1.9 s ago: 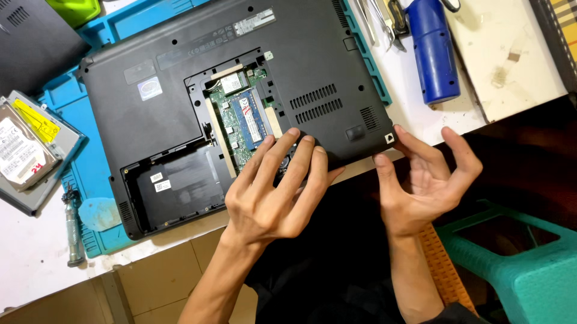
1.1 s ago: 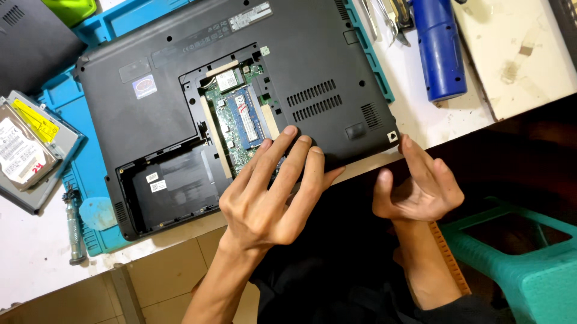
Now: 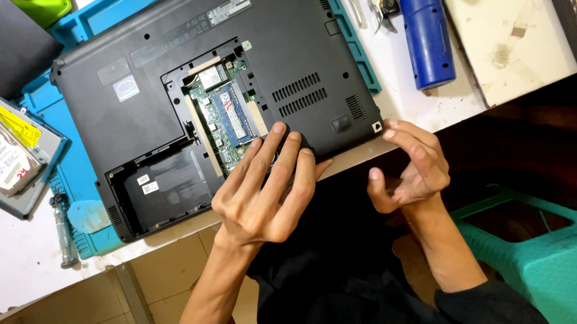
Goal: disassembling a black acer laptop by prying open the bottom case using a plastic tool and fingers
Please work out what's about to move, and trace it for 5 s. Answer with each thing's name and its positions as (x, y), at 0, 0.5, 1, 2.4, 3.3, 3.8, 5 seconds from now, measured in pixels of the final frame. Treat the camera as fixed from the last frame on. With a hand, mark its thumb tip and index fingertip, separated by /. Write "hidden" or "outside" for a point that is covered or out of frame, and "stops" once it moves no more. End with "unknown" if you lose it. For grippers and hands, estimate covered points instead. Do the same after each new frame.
black Acer laptop: (216, 110) (235, 127) (233, 152) (236, 148) (238, 141) (234, 130) (232, 116)
left hand: (329, 159)/(310, 158) (317, 184)/(300, 168) (318, 208)/(306, 184) (324, 184)/(302, 214) (321, 194)/(296, 211) (311, 200)/(285, 210) (235, 212)/(201, 206)
right hand: (379, 166)/(418, 151) (352, 194)/(426, 190) (423, 198)/(434, 201) (403, 175)/(423, 179) (405, 190)/(431, 179) (435, 198)/(460, 162) (470, 145)/(474, 148)

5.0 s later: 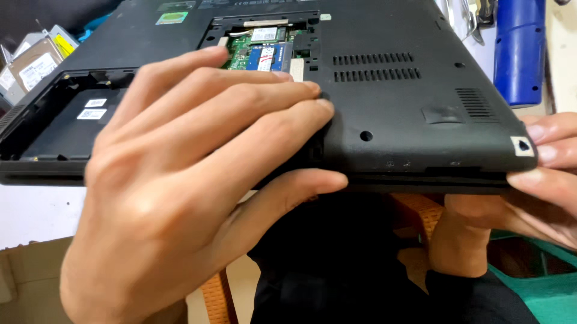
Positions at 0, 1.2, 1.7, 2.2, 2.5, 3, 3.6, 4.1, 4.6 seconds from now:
black Acer laptop: (266, 67) (313, 77) (301, 76) (297, 96) (294, 95) (285, 85) (306, 86) (313, 82) (289, 81)
left hand: (264, 179)/(218, 161) (391, 195)/(336, 140) (415, 194)/(357, 129) (379, 217)/(343, 148) (343, 213)/(320, 160) (314, 203)/(306, 179) (286, 219)/(275, 190) (292, 218)/(274, 188) (305, 192)/(301, 178)
right hand: (529, 162)/(535, 166) (487, 208)/(507, 190) (466, 194)/(480, 185) (456, 209)/(459, 213) (440, 215)/(444, 222) (413, 212)/(415, 221) (464, 213)/(425, 219) (480, 217)/(434, 215) (413, 206)/(412, 211)

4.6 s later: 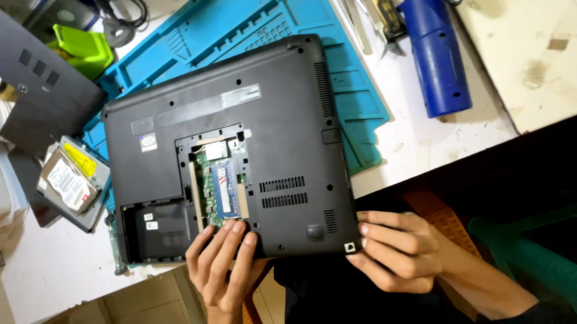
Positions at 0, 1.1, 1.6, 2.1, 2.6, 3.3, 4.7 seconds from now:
black Acer laptop: (225, 162) (230, 167) (240, 166) (239, 165) (252, 166) (219, 164) (204, 176)
left hand: (261, 247)/(254, 237) (233, 265)/(204, 269) (213, 271)/(190, 265) (214, 276)/(188, 269) (219, 269)/(197, 262) (225, 263)/(205, 258) (193, 273)/(189, 267)
right hand: (353, 247)/(353, 252) (358, 237)/(369, 239) (391, 229)/(401, 236) (420, 245)/(409, 235) (439, 259)/(431, 243) (259, 261)/(254, 249) (262, 263)/(257, 243)

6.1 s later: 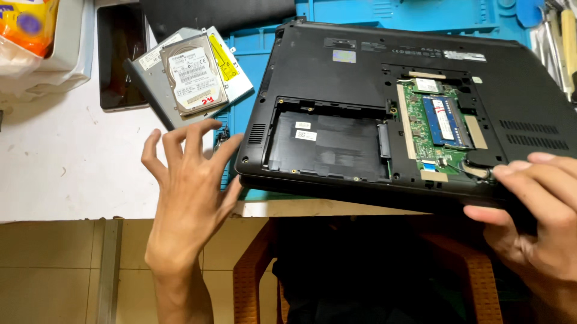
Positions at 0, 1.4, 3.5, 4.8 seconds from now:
black Acer laptop: (419, 117) (409, 138) (421, 120) (527, 110)
light blue plastic pry pick: hidden (347, 247) (332, 231) (511, 232)
left hand: (236, 178)/(238, 138) (332, 255)/(334, 236) (325, 237)/(323, 227) (521, 257)/(479, 221)
right hand: (472, 209)/(508, 170) (463, 214)/(507, 166) outside outside

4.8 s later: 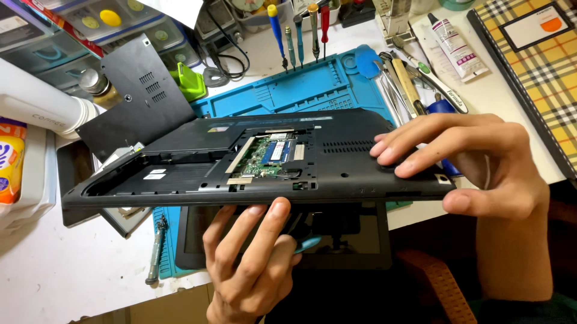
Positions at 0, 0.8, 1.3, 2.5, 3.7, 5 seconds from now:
black Acer laptop: (270, 162) (270, 170) (283, 164) (295, 158) (293, 163) (305, 166)
light blue plastic pry pick: (307, 244) (305, 255) (370, 271) (354, 257) (367, 236) (368, 241)
left hand: (298, 263)/(292, 241) (293, 264)/(294, 246) (345, 258)/(354, 264) (335, 257)/(338, 235) (352, 227)/(356, 242) (362, 243)/(361, 239)
right hand: (446, 201)/(407, 171) (402, 166)/(382, 157) (455, 219)/(394, 185) (395, 221)/(465, 214) (411, 228)/(462, 225) (402, 236)/(453, 234)

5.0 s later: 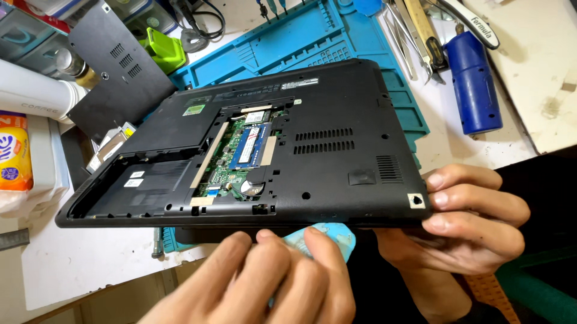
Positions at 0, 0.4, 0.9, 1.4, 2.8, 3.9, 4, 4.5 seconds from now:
black Acer laptop: (248, 155) (244, 152) (248, 151) (246, 155) (255, 145) (231, 156) (221, 159) (221, 162)
light blue plastic pry pick: (322, 245) (319, 246) (324, 247) (321, 256) (220, 240) (172, 249) (171, 254) (140, 266)
left hand: (314, 248)/(313, 243) (281, 240)/(313, 241) (291, 239)/(321, 239) (246, 248)/(320, 248) (201, 252)/(218, 232) (159, 256)/(179, 245) (147, 275)/(178, 249) (114, 279)/(142, 255)
right hand: (373, 233)/(441, 228) (375, 225)/(434, 225) (391, 223)/(435, 232) (388, 230)/(436, 234) (509, 157)/(529, 198) (436, 177)/(451, 202) (419, 179)/(436, 209) (398, 178)/(436, 202)

